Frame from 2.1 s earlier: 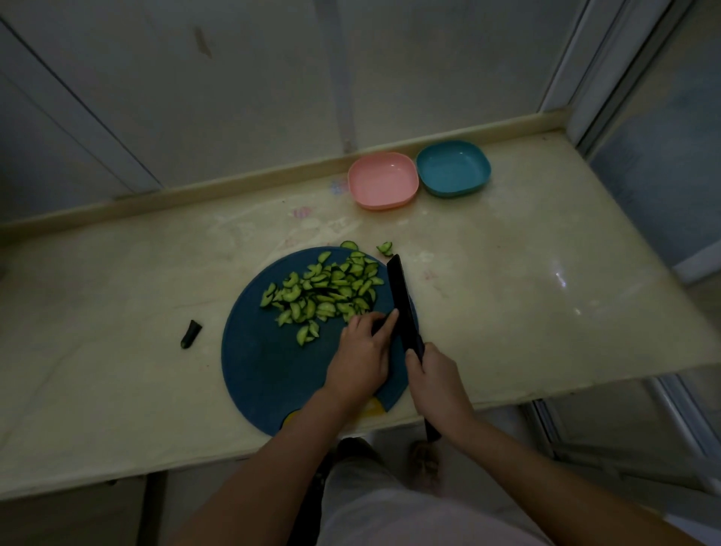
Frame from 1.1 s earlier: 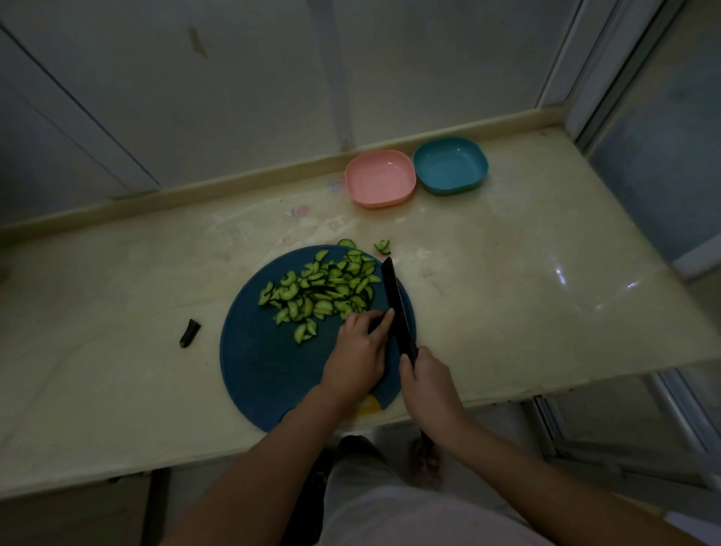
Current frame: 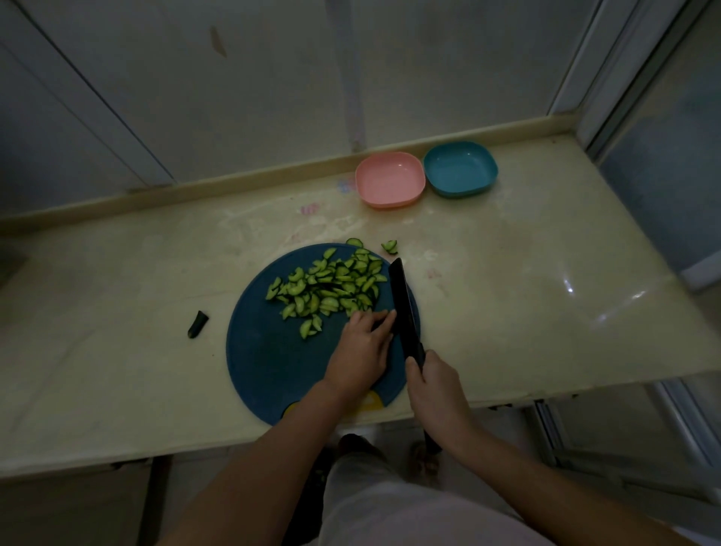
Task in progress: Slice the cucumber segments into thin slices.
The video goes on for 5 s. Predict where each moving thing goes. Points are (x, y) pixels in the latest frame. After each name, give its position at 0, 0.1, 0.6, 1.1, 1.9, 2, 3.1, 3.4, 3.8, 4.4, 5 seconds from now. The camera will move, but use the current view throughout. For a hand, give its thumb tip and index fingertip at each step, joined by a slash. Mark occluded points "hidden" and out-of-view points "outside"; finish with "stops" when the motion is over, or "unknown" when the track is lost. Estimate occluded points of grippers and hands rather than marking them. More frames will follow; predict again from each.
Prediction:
black kitchen knife: (408, 324) (406, 322) (408, 323) (412, 333) (406, 337) (404, 335) (407, 338) (407, 343) (402, 343) (406, 340) (401, 351)
dark green cucumber segment: (379, 324) (379, 324) (379, 324) (387, 331) (387, 334) (386, 334) (379, 341) (379, 342) (376, 345) stops
left hand: (389, 332)/(390, 313) (389, 332)/(391, 313) (389, 331)/(391, 311) (393, 334)/(393, 315) (389, 337)/(393, 320) (387, 338)/(393, 318) (383, 341)/(388, 320) (383, 343)/(388, 322) (381, 342)/(389, 319) (381, 341)/(386, 319) (381, 347)/(387, 325)
right hand: (410, 352)/(412, 377) (406, 353)/(407, 374) (408, 352)/(409, 375) (413, 365)/(414, 388) (409, 368)/(410, 393) (407, 366)/(407, 388) (413, 373)/(418, 400) (414, 377)/(421, 404) (408, 377)/(410, 398) (414, 376)/(418, 403) (407, 381)/(411, 407)

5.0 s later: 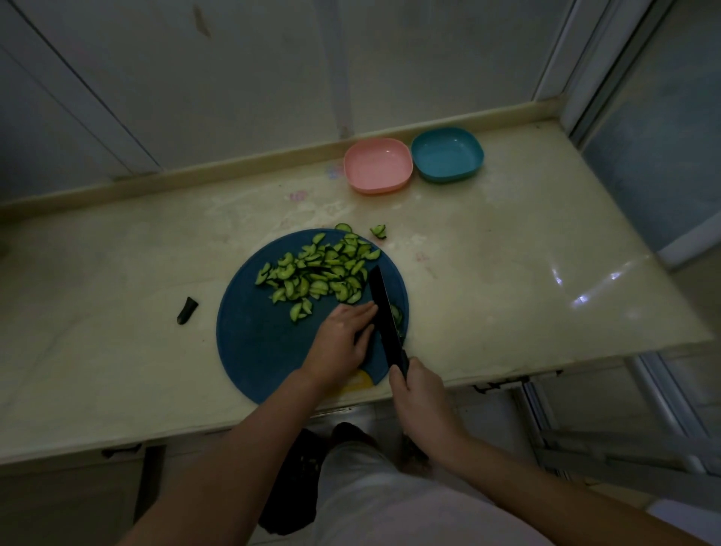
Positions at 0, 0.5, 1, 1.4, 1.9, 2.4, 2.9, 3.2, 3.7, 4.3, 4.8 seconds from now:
black kitchen knife: (389, 329) (388, 327) (389, 336) (386, 341) (392, 345) (372, 334) (365, 353) (369, 322) (301, 296) (287, 314) (287, 314)
dark green cucumber segment: (363, 329) (361, 327) (359, 328) (357, 332) (357, 331) (316, 334) (271, 339) (263, 336) stops
left hand: (370, 327)/(375, 306) (371, 324)/(373, 303) (369, 325)/(370, 308) (366, 331)/(368, 314) (365, 331)/(367, 313) (320, 335)/(318, 317) (279, 336)/(270, 321) (271, 333)/(261, 319) (270, 328)/(260, 321) (272, 327)/(264, 321) (273, 327)/(264, 327)
right hand: (395, 359)/(399, 382) (394, 358)/(396, 383) (398, 369)/(403, 396) (396, 377)/(398, 403) (401, 378)/(404, 403) (393, 368)/(403, 391) (400, 365)/(414, 379) (404, 315)/(419, 322) (329, 306)/(346, 315) (314, 318)/(335, 326) (314, 317)/(338, 326)

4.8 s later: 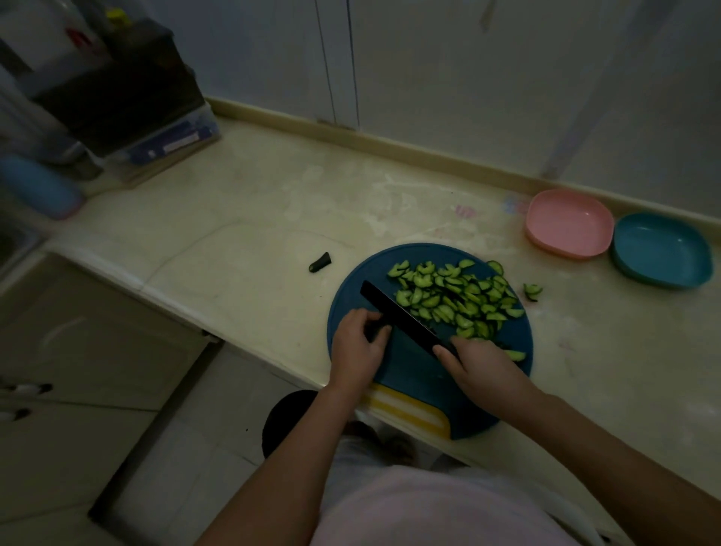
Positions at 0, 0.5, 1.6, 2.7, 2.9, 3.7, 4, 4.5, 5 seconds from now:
black kitchen knife: (410, 324) (404, 324) (399, 322) (397, 325) (394, 325) stops
right hand: (435, 344)/(450, 364) (425, 345)/(439, 361) (419, 343)/(436, 361) (417, 346)/(434, 364) (416, 347)/(433, 362) (413, 346)/(431, 364) (414, 348)/(430, 364) (404, 356)/(419, 362) (409, 347)/(427, 363)

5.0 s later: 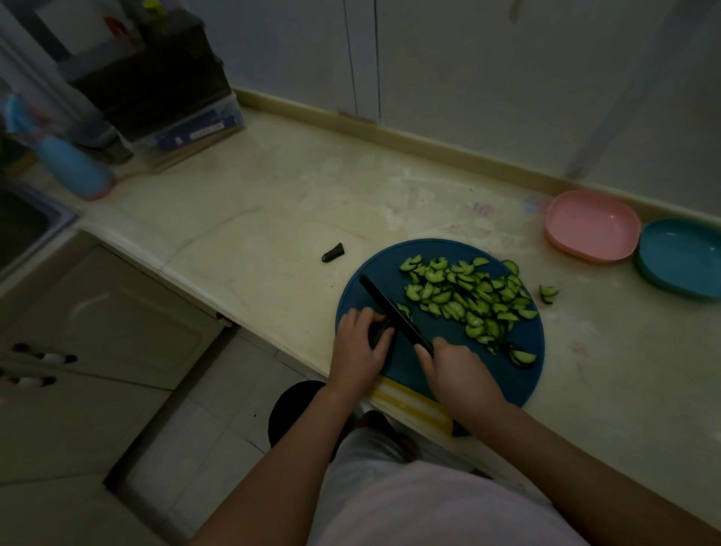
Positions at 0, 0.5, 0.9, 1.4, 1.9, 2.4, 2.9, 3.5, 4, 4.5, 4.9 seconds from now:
black kitchen knife: (401, 322) (396, 321) (398, 321) (398, 325) (396, 320) (397, 326) (390, 323) (393, 327) (386, 323) stops
right hand: (416, 340)/(433, 358) (411, 341)/(425, 353) (414, 340)/(429, 358) (414, 345)/(430, 360) (411, 340)/(427, 355) (413, 348)/(431, 362) (406, 343)/(421, 354) (411, 346)/(428, 362) (403, 345)/(418, 353) (408, 349)/(424, 361) (405, 346)/(420, 355)

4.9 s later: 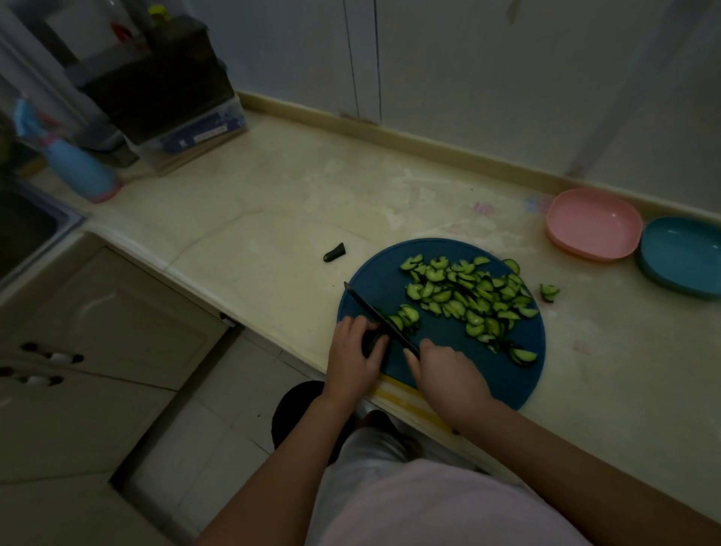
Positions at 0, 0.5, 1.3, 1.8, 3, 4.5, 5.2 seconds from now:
right hand: (405, 344)/(421, 353) (410, 347)/(429, 363) stops

